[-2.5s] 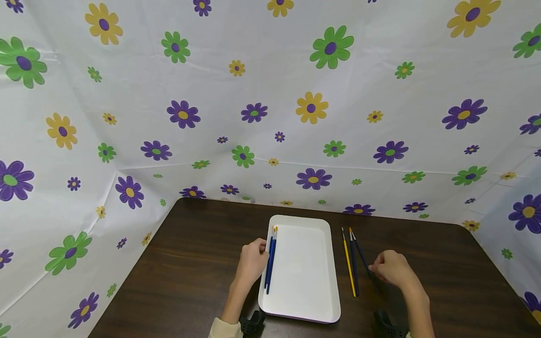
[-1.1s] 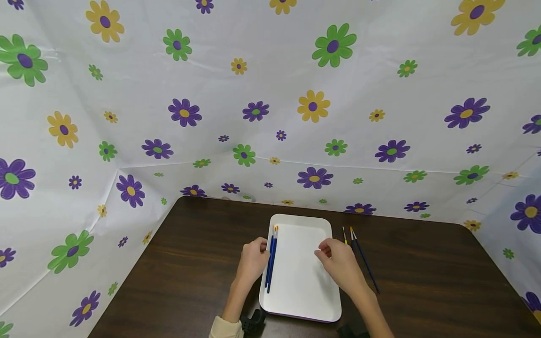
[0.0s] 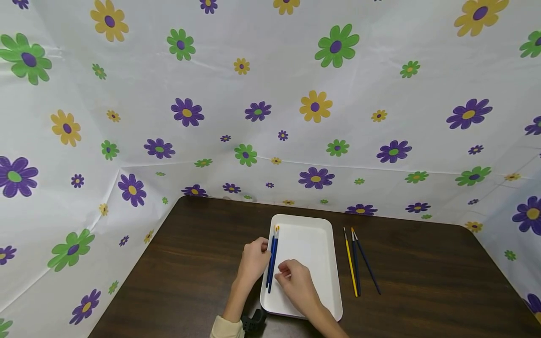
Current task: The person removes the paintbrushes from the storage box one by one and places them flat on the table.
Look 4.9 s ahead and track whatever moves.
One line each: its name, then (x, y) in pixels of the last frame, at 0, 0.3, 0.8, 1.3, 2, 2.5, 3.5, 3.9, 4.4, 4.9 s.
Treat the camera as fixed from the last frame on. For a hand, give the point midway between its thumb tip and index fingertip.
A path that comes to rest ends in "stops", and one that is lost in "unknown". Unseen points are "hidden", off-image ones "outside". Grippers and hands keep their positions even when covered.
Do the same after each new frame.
long dark blue paintbrush: (274, 259) (274, 259) (274, 259) (274, 260) (278, 260) (283, 259) (303, 251) (306, 248) (319, 243) (332, 239)
right hand: (281, 276) (278, 279) (277, 282) (277, 281) (285, 281) (295, 284) (317, 269) (323, 267) (335, 263) (350, 260)

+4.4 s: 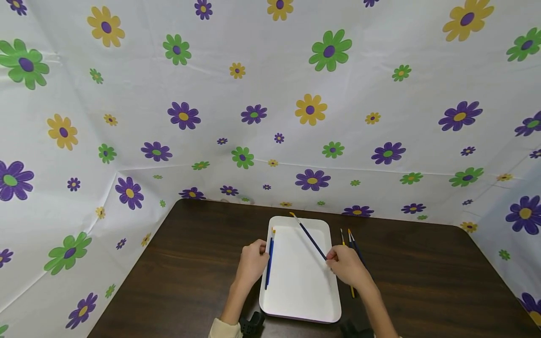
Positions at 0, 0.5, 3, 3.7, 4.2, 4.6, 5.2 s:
long dark blue paintbrush: (315, 244) (329, 240) hidden (368, 257) stops
right hand: (331, 264) (346, 261) unknown

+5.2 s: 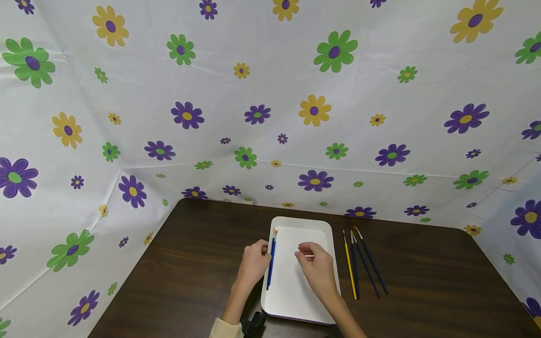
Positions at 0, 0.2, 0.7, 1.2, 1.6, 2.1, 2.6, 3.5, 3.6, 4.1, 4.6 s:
bright blue paintbrush: (272, 257) (272, 257) (272, 257) (272, 257) (272, 257) (272, 257) (273, 256) (279, 258) (280, 258) (284, 262) (288, 259)
right hand: (302, 252) (295, 256) (283, 265) (280, 268) (280, 268) (278, 267) (277, 267) (286, 270) (287, 270) (291, 272) (294, 271)

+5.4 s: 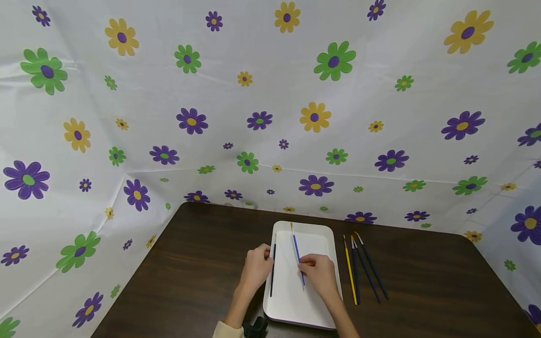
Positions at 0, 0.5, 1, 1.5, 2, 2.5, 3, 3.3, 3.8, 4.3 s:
bright blue paintbrush: (298, 257) (308, 251) (324, 247) (368, 252) (388, 263) (385, 264) (380, 264) (375, 265) stops
right hand: (303, 266) (313, 260) (330, 256) (374, 262) (392, 276) (395, 281) unknown

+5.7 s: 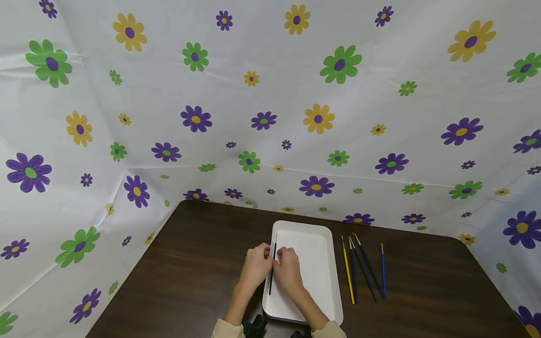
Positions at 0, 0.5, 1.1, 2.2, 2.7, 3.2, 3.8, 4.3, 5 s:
thin black paintbrush: (273, 265) (283, 262) (285, 264) (311, 256) (337, 252) (372, 250) (386, 257) (393, 268) hidden
right hand: (280, 261) (287, 265) (289, 266) (314, 254) (342, 249) (377, 252) (392, 261) (400, 272) unknown

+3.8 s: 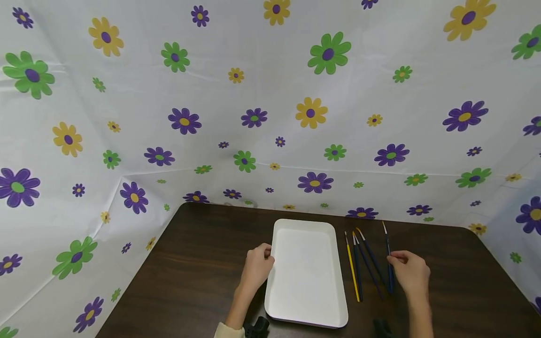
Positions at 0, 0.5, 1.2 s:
thin black paintbrush: (390, 253) (399, 263) hidden
right hand: (396, 257) (406, 268) unknown

